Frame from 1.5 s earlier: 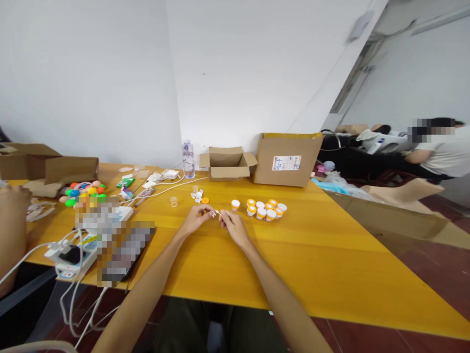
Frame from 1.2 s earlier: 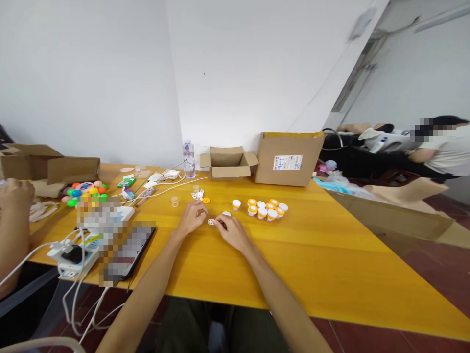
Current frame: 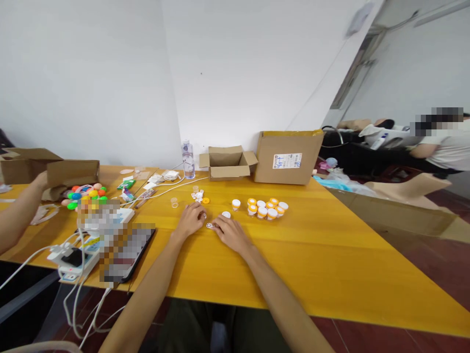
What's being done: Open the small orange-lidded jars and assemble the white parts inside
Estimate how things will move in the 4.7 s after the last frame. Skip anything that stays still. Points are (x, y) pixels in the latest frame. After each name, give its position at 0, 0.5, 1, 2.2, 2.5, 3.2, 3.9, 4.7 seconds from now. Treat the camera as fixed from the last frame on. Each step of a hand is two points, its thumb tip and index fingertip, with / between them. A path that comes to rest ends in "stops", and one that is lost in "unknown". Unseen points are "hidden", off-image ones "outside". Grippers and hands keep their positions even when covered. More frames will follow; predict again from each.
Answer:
left hand: (201, 215)/(206, 217) (200, 212)/(204, 215) (200, 209)/(202, 213) (206, 212)/(206, 214) (210, 214)/(211, 216) (219, 224)/(221, 223) stops
right hand: (212, 228)/(210, 228) (212, 227)/(209, 229) (217, 221)/(209, 221) (220, 223)/(216, 222) (219, 222)/(217, 224) (226, 218)/(223, 220) (221, 221)/(219, 224) (221, 221)/(218, 224)

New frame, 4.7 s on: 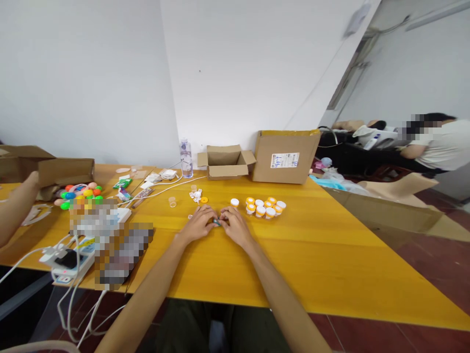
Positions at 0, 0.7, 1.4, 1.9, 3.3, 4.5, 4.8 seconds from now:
left hand: (217, 224)/(219, 224) (215, 224)/(216, 225) (218, 224)/(214, 226) (207, 209)/(205, 212) (217, 223)/(219, 222) (204, 205)/(208, 206) (207, 208)/(211, 209)
right hand: (219, 221)/(217, 223) (220, 221)/(217, 224) (220, 220)/(218, 225) (219, 219)/(217, 223) (220, 219)/(216, 221) (216, 216)/(213, 221) (210, 223)/(206, 225)

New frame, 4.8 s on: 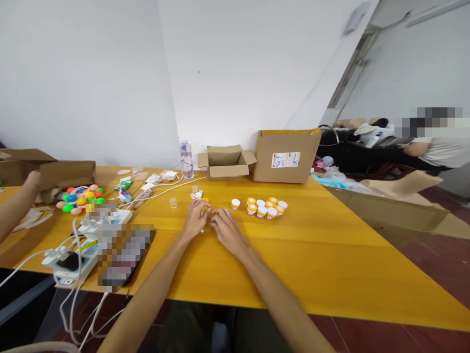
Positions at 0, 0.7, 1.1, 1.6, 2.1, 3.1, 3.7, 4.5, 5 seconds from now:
teal plastic ring: (218, 223) (218, 222) (217, 221) (213, 211) (213, 218) (215, 217) (212, 218) stops
round white cap: hidden hidden hidden (226, 215) (224, 215) (222, 221) (219, 221) stops
left hand: (208, 209)/(212, 210) (217, 226)/(220, 222) (216, 225)/(221, 221) (213, 214)/(214, 212) (212, 221)/(219, 221) (209, 217)/(217, 218) (216, 223)/(218, 222) (202, 213)/(208, 209) (200, 213)/(204, 215)
right hand: (211, 223)/(208, 226) (221, 220)/(215, 223) (223, 223)/(214, 224) (232, 218)/(223, 217) (230, 220)/(222, 220) (227, 220)/(221, 217) (225, 219)/(217, 215) (219, 222)/(210, 218) (217, 224)/(208, 221)

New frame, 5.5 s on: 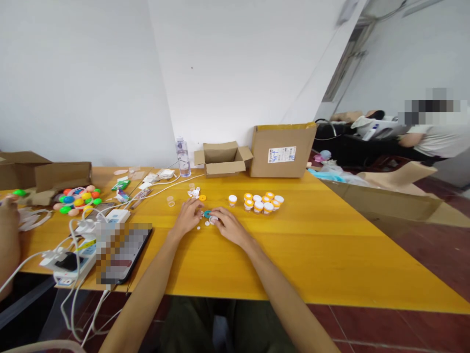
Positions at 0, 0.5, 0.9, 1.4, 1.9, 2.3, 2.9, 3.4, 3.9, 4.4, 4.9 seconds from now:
small white and orange jar: (233, 200) (233, 200) (233, 200) (233, 200) (233, 200) (233, 200) (231, 202) (232, 200) (226, 206) (224, 204) (222, 210)
teal plastic ring: (206, 214) hidden hidden hidden (181, 203) (176, 198) stops
left hand: (197, 211)/(205, 210) (217, 220)/(223, 221) (204, 216)/(208, 218) (189, 209)/(194, 210) (181, 203)/(181, 203) (177, 198)/(177, 197) (178, 194)/(176, 191) (179, 195)/(178, 190) (199, 198)/(203, 195) (221, 203)/(223, 203) (220, 204)/(220, 206)
right hand: (213, 219)/(204, 217) (224, 204)/(220, 210) (222, 206)/(218, 211) (220, 208)/(217, 212) (219, 210)/(215, 213) (221, 211)/(217, 214) (228, 207)/(224, 201) (229, 209)/(227, 199) (222, 210)/(222, 206) (220, 205)/(221, 202) (218, 215)/(219, 211)

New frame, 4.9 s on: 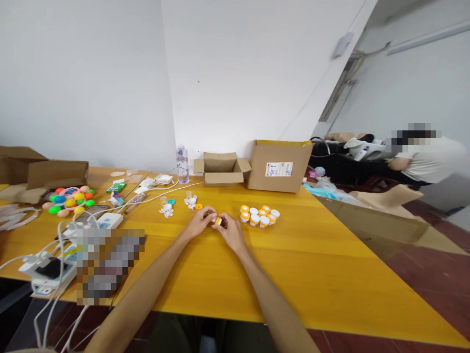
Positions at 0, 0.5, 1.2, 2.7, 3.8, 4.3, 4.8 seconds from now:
clear plastic jar cover: hidden (215, 219) (217, 218) (216, 217) (212, 211) stops
right hand: (213, 225)/(215, 221) (215, 225)/(217, 221) (216, 222)/(219, 220) (217, 222)/(218, 218) (218, 224)/(221, 218) stops

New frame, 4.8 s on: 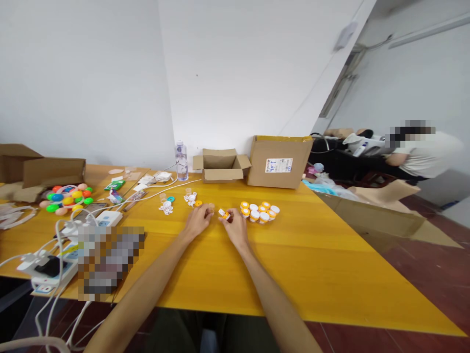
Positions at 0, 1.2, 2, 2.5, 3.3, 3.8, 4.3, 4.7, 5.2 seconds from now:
small white and orange jar: (224, 214) (220, 218) (219, 219) (217, 217) (217, 220) (216, 220) (217, 218) (217, 219) (221, 217)
left hand: (210, 214)/(211, 217) (220, 217)/(220, 217) (220, 217)/(216, 218) (218, 218)/(214, 216) (217, 224)/(214, 221) (217, 226)/(213, 221) (216, 223)/(213, 221) (216, 224)/(215, 222) (210, 219)/(210, 216)
right hand: (221, 218)/(223, 214) (216, 220)/(218, 217) (217, 222)/(215, 218) (214, 222)/(213, 218) (211, 227)/(213, 219) (211, 226)/(214, 219) (210, 225)/(213, 219) (210, 225)/(214, 221) (215, 222)/(213, 216)

